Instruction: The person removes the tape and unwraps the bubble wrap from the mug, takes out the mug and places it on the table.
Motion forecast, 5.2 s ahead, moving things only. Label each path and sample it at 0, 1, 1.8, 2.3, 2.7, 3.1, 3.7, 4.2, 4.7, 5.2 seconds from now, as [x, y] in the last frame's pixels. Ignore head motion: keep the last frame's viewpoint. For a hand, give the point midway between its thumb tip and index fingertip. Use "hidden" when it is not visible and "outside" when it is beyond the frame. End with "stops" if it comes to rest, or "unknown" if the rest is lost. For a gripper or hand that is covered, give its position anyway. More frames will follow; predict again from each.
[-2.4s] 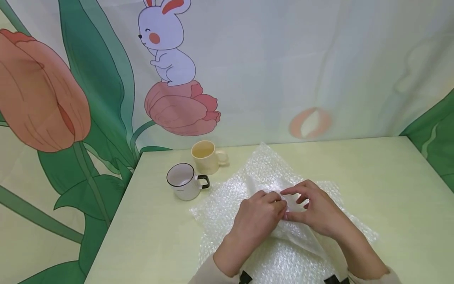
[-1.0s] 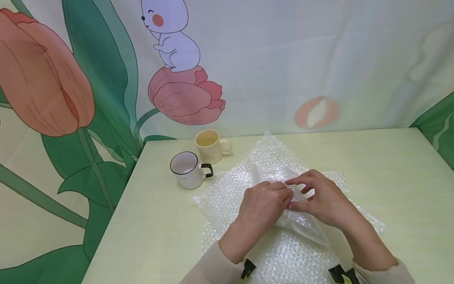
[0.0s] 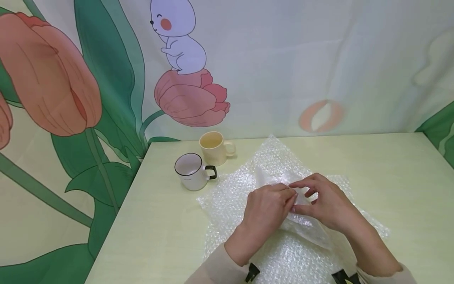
bubble wrap sheet: [294, 206] [293, 206] [291, 205] [285, 206] [279, 207] [276, 208] [277, 209] [280, 207] [276, 206] [275, 206]
left hand: [281, 189] [280, 186] [280, 181] [271, 178] [246, 174] [223, 171] [250, 181] [269, 187] [265, 187] [262, 186]

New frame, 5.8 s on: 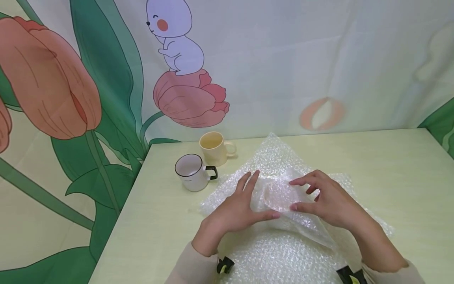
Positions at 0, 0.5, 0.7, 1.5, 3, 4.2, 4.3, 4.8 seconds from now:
bubble wrap sheet: [277, 205] [277, 206] [278, 206] [280, 206] [283, 206] [289, 206] stops
right hand: [278, 190] [278, 190] [279, 190] [279, 190] [290, 179] [315, 168] [317, 171] [327, 175]

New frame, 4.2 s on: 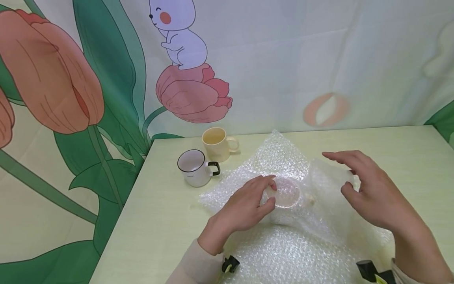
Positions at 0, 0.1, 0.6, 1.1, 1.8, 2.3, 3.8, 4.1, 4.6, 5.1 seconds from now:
right hand: [319, 165] [321, 168] [331, 172] [329, 175] [305, 197] [308, 199] [318, 196] [320, 199] [311, 193] [295, 201]

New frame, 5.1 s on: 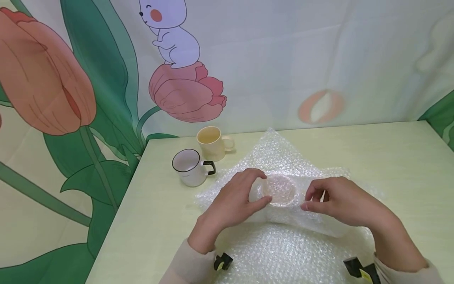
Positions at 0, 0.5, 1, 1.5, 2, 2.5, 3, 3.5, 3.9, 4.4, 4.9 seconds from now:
bubble wrap sheet: [284, 203] [283, 203] [283, 205] [283, 211] [283, 216] [283, 220] stops
left hand: [258, 183] [253, 185] [253, 193] [255, 210] [254, 210] [253, 218] [254, 223] stops
right hand: [291, 200] [294, 201] [290, 207] [290, 221] [289, 218] [289, 232] [285, 238] [282, 245] [282, 243] [284, 227] [285, 227]

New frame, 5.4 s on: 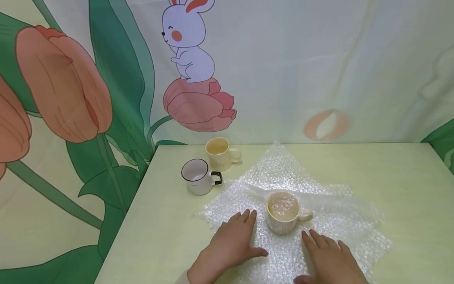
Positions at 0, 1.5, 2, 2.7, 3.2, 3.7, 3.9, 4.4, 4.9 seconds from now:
bubble wrap sheet: [285, 232] [285, 232] [286, 231] [286, 229] [285, 227] [286, 225] stops
left hand: [252, 221] [258, 183] [258, 181] [257, 180] [254, 175] [253, 183] [254, 187] [256, 205] [255, 207]
right hand: [285, 244] [303, 191] [306, 187] [307, 183] [306, 175] [309, 175] [306, 176] [292, 195] [287, 198]

